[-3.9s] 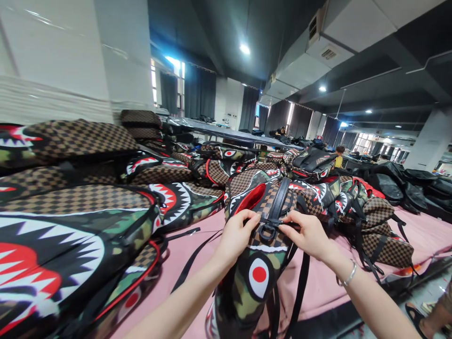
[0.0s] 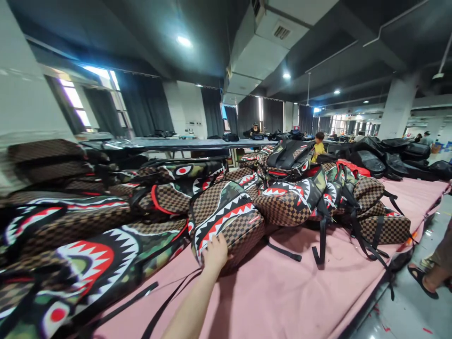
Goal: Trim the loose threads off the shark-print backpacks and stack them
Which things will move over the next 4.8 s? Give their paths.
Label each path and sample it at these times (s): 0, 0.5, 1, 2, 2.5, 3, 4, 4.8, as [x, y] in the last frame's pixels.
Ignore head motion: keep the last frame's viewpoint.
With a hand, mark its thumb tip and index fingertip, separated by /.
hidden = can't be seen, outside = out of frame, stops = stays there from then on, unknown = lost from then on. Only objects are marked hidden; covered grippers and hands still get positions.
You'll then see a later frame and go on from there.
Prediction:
checkered camo shark-print backpack: [226, 222] outside outside outside outside outside outside outside
left hand: [235, 252]/[227, 238] outside outside outside/[307, 331] outside outside outside outside

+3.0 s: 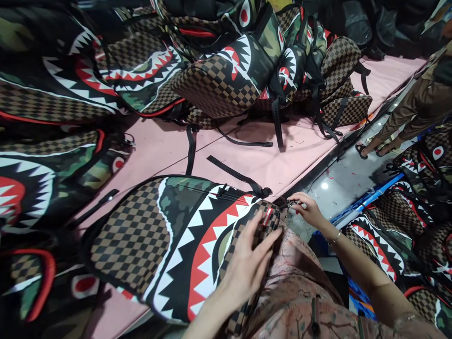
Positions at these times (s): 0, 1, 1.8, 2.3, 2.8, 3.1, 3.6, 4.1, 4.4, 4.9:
checkered camo shark-print backpack: [184, 247] [188, 248] [182, 251] [180, 253] [179, 255] [181, 254] [181, 257] [178, 261] stops
black thread snips with red tag: [295, 202] [269, 214] [265, 222] [267, 231] [276, 204] [273, 208] [272, 208] [266, 220] [264, 223] [265, 219]
left hand: [266, 252]/[274, 233] [250, 270]/[255, 240] [247, 270]/[255, 241] [244, 275]/[255, 245] [250, 276]/[255, 248] [252, 276]/[255, 247] [260, 272]/[256, 245] [255, 272]/[256, 246] stops
right hand: [290, 206]/[287, 205] [269, 215]/[266, 218] [270, 215]/[267, 218] [271, 223]/[267, 226] [279, 205]/[276, 206] [275, 207]/[275, 208] [276, 204]/[276, 205] [268, 217]/[268, 217] [267, 221]/[267, 217] [268, 221]/[270, 216]

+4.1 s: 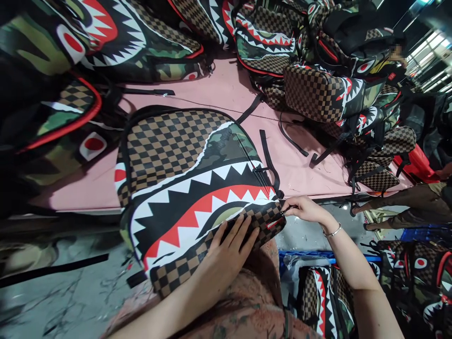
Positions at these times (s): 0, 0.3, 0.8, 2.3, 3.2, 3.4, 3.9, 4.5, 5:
checkered camo shark-print backpack: [198, 193] [196, 194] [196, 195] [195, 198] [230, 178] [230, 178] [228, 184] [228, 181] [227, 180]
black thread snips with red tag: [280, 216] [278, 216] [280, 214] [286, 212] [284, 207] [252, 216] [226, 215] [204, 216] [201, 213]
left hand: [244, 253]/[258, 230] [245, 255]/[258, 231] [247, 253]/[259, 231] [238, 247]/[251, 231] [184, 254]/[193, 251] [110, 212]/[126, 204] [169, 222]/[171, 211] [180, 229]/[181, 220] [178, 232]/[176, 225]
right hand: [284, 214]/[282, 214] [282, 217]/[283, 214] [282, 217]/[284, 215] [291, 213]/[293, 212] [292, 211]/[294, 207] [256, 221]/[255, 214] [230, 218]/[229, 211] [219, 217]/[215, 219] [211, 213]/[209, 212]

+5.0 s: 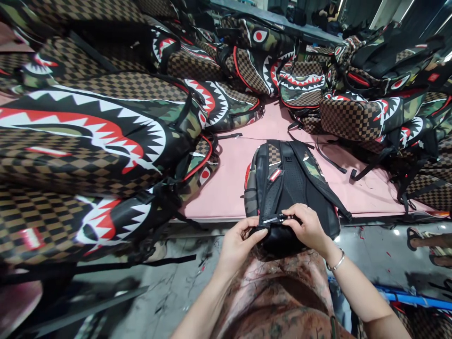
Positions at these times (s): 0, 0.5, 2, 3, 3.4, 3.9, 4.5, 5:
black thread snips with red tag: [277, 218] [283, 201] [249, 213] [269, 206] [262, 237] [258, 242] [265, 228] [268, 233]
left hand: [266, 231]/[262, 226] [259, 229]/[257, 222] [246, 220]/[251, 215] [150, 278]/[160, 245] [242, 257]/[242, 218] [249, 257]/[249, 219] [257, 246]/[264, 243] [259, 249]/[266, 249]
right hand: [284, 218]/[281, 218] [280, 208]/[279, 205] [256, 214]/[253, 214] [267, 212]/[271, 201] [269, 239]/[264, 236] [265, 240]/[261, 242] [275, 230]/[270, 229] [275, 234]/[271, 232]

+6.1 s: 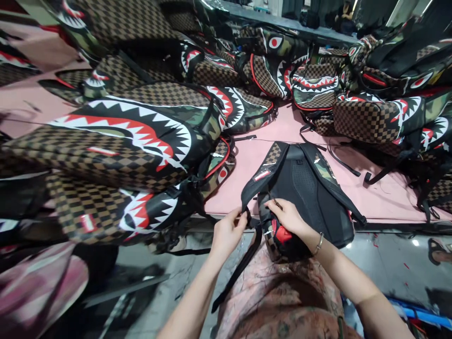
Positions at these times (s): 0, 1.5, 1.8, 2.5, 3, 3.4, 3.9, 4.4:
black thread snips with red tag: [273, 201] [280, 216] [280, 222] [279, 220] [276, 221] [283, 212] [272, 226] [273, 224]
left hand: [248, 213]/[249, 210] [259, 221]/[258, 222] [262, 225]/[262, 221] [265, 225]/[265, 221] [268, 227]/[268, 218] [265, 220]/[264, 218] [262, 222]/[262, 221] [259, 220]/[259, 220]
right hand: [269, 205]/[265, 210] [266, 222]/[270, 218] [283, 224]/[277, 220] [285, 221]/[279, 221] [283, 225]/[280, 216] [288, 218]/[282, 215] [278, 229]/[274, 224] [280, 225]/[275, 225]

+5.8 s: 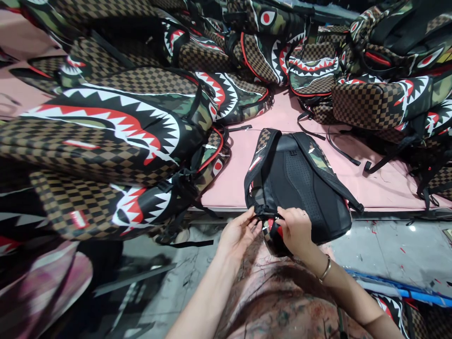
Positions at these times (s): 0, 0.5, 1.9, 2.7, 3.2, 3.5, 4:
checkered camo shark-print backpack: [299, 188] [299, 188] [277, 181] [295, 196] [288, 208] [286, 208] [284, 207]
black thread snips with red tag: [272, 216] [270, 215] [262, 211] [280, 199] [284, 210] [279, 207] [281, 204]
left hand: [253, 211]/[254, 211] [254, 212]/[255, 211] [253, 217]/[256, 212] [251, 205]/[242, 194] [265, 212]/[263, 199] [265, 211]/[262, 197] [265, 210]/[263, 194]
right hand: [279, 217]/[275, 210] [276, 220]/[274, 211] [250, 224]/[258, 220] [266, 205]/[274, 209] [282, 214]/[284, 213] [276, 210]/[277, 209] [278, 208]/[278, 207]

